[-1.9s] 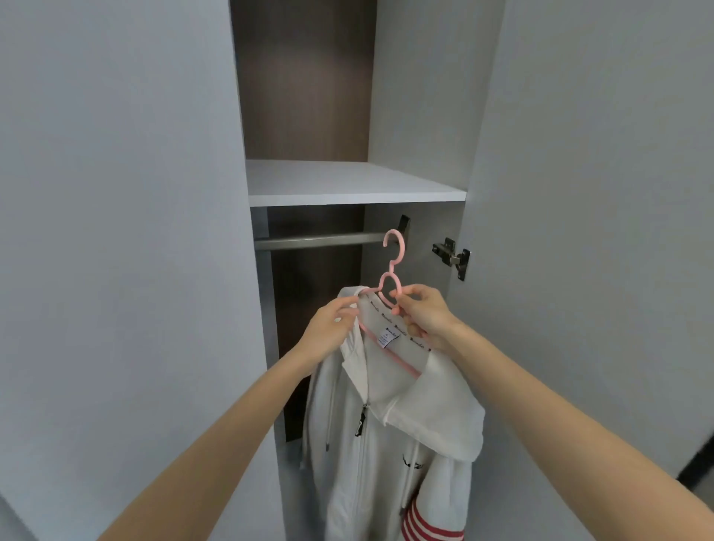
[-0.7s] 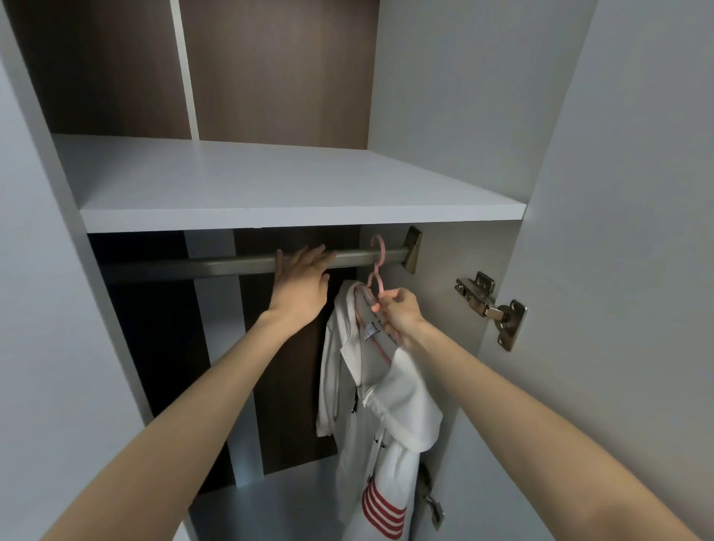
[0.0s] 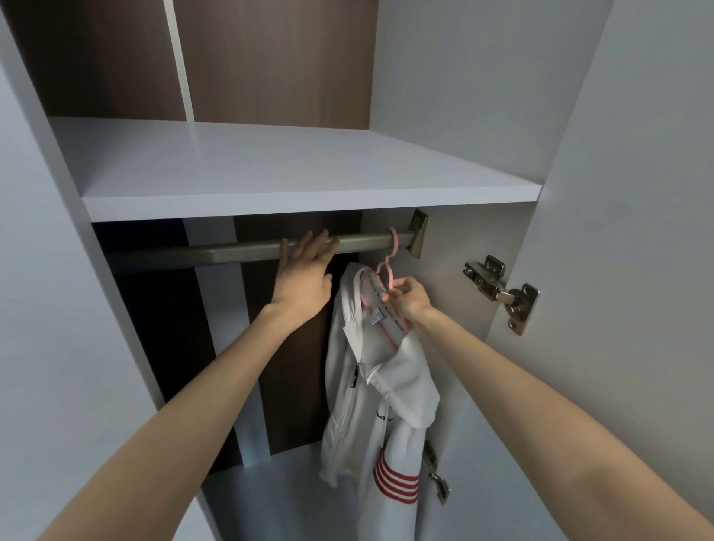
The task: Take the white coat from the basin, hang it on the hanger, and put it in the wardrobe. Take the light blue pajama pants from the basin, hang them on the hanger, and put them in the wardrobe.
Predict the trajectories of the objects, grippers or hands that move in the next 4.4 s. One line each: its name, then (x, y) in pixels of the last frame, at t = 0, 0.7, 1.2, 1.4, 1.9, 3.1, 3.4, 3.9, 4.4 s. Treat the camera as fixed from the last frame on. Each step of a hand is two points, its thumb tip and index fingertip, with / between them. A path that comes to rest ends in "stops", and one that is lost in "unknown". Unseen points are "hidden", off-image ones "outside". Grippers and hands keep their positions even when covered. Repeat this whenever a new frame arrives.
white hooded coat with red stripes: (382, 402) (379, 418) stops
white wardrobe door: (56, 357) (56, 357) (56, 357) (56, 357) (56, 357) (56, 357) (21, 370) outside outside
left hand: (327, 269)/(333, 232) (306, 363)/(311, 327) outside/(251, 505) outside unknown
right hand: (388, 293)/(389, 289) (382, 355)/(374, 341) outside/(348, 530) outside unknown

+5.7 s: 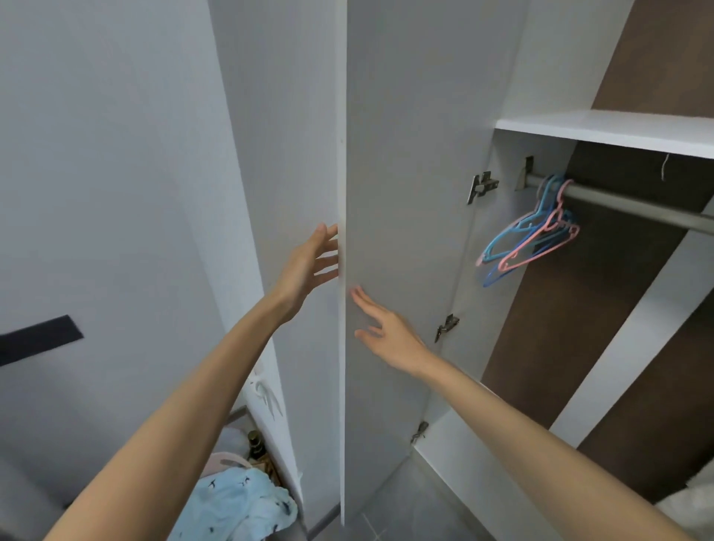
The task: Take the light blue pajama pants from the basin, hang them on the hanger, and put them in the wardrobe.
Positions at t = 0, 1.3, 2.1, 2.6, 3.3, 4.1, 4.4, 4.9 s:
white wardrobe door: (407, 229) (366, 229) stops
pink plastic hanger: (547, 236) (547, 236) (544, 229) (548, 227) (560, 227) (533, 330) (468, 377) (251, 514)
left hand: (326, 223)/(347, 226) (458, 265)/(471, 245) (496, 275)/(506, 233) (493, 271)/(500, 233) (496, 270)/(506, 232) (506, 315)/(502, 302) (453, 332)/(461, 324) (284, 427)/(295, 429)
right hand: (358, 331)/(352, 289) (522, 308)/(516, 291) (519, 240)/(527, 244) (537, 235)/(536, 239) (547, 235)/(548, 237) (503, 363)/(520, 360) (438, 410)/(453, 405) (269, 509)/(273, 513)

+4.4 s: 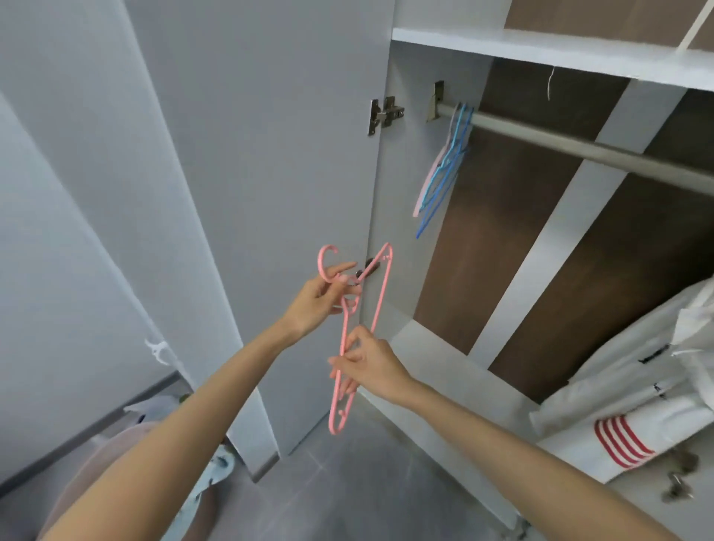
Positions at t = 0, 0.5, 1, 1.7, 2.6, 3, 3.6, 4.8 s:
pink plastic hanger: (357, 323) (77, 521) outside outside outside outside (125, 501) (25, 459)
light blue penguin pajama pants: (206, 480) (206, 480) (206, 480) (206, 480) (206, 480) (206, 480) (187, 493) (160, 504)
left hand: (344, 278)/(356, 269) (148, 403)/(165, 403) (43, 509)/(62, 493) outside outside/(6, 502) (29, 510)/(49, 498) (141, 518)/(140, 507) (61, 435)/(59, 444)
right hand: (333, 359)/(348, 352) (136, 491)/(148, 492) outside outside (100, 516)/(99, 525) (141, 503)/(153, 497) (167, 486)/(158, 487) (92, 439)/(73, 444)

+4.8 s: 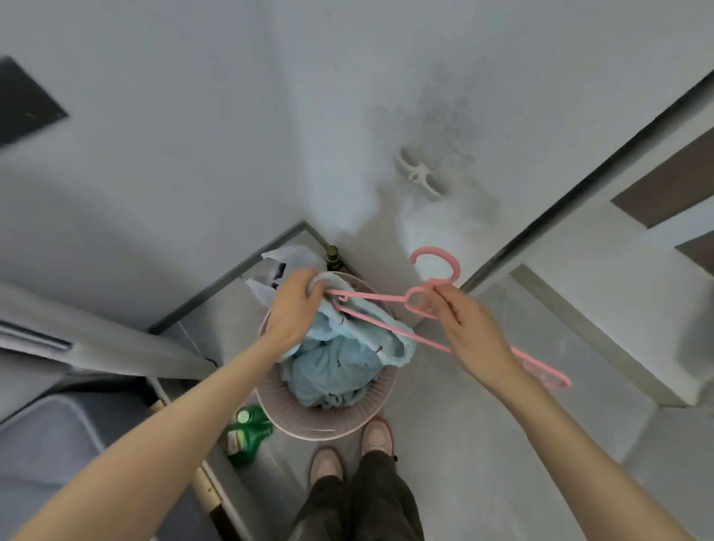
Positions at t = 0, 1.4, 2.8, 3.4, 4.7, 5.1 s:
light blue penguin pajama pants: (340, 346) hidden (648, 467) outside outside outside

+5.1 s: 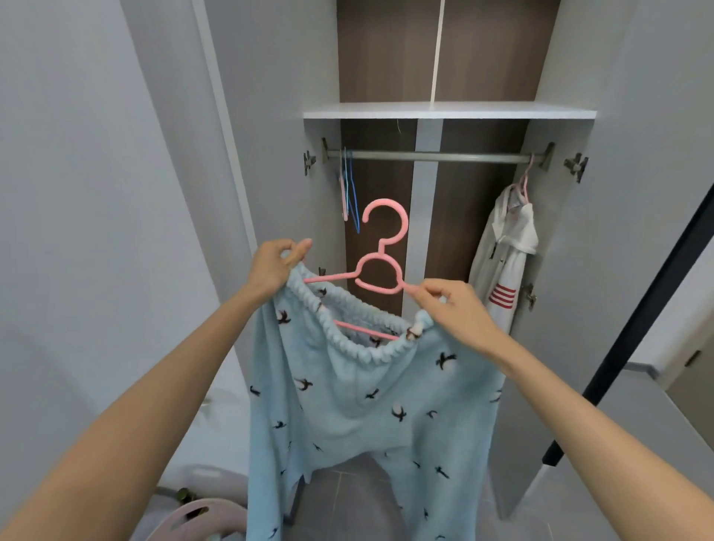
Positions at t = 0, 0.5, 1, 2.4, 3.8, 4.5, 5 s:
pink plastic hanger: (377, 292) (383, 286) (377, 279) (427, 285) (393, 276) (392, 290) (427, 269)
light blue penguin pajama pants: (374, 413) (376, 415) (371, 415) (407, 406) (380, 400) (372, 397) (420, 406)
left hand: (308, 239)/(301, 267) (329, 279)/(310, 294) (325, 273)/(303, 293) (325, 231)/(323, 258) (360, 265)/(348, 281) (363, 277)/(359, 291) (397, 261)/(397, 278)
right hand: (407, 284)/(426, 314) (417, 276)/(427, 305) (442, 301)/(451, 313) (432, 271)/(445, 298) (493, 318)/(498, 318) (463, 302)/(458, 310) (477, 285)/(505, 309)

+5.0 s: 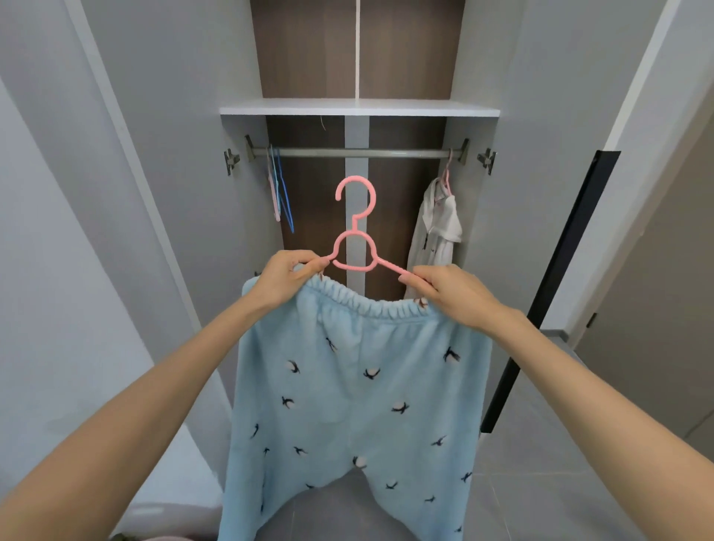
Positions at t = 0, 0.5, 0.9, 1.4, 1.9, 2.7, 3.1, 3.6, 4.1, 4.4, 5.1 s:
pink plastic hanger: (355, 265) (410, 237) (433, 212) (406, 212) (400, 176) (410, 164) (415, 167) (424, 173) stops
light blue penguin pajama pants: (357, 402) (407, 372) (425, 334) (425, 308) (399, 248) (400, 222) (407, 223) (413, 224) (412, 226) stops
left hand: (325, 260)/(326, 277) (358, 237)/(356, 245) (384, 212)/(367, 190) (384, 210)/(383, 200) (392, 184)/(397, 175) (402, 171)/(403, 167) (407, 177)/(409, 176) (415, 188)/(417, 187) (410, 201)/(411, 200) (409, 235)/(408, 234) (404, 257)/(404, 260)
right hand: (402, 277)/(428, 297) (462, 247)/(487, 272) (478, 220)/(487, 249) (435, 218)/(433, 235) (413, 187)/(412, 194) (414, 170)/(412, 175) (419, 177)/(417, 182) (427, 187)/(424, 192) (426, 189)/(428, 198) (414, 211)/(422, 209) (424, 216)/(429, 212)

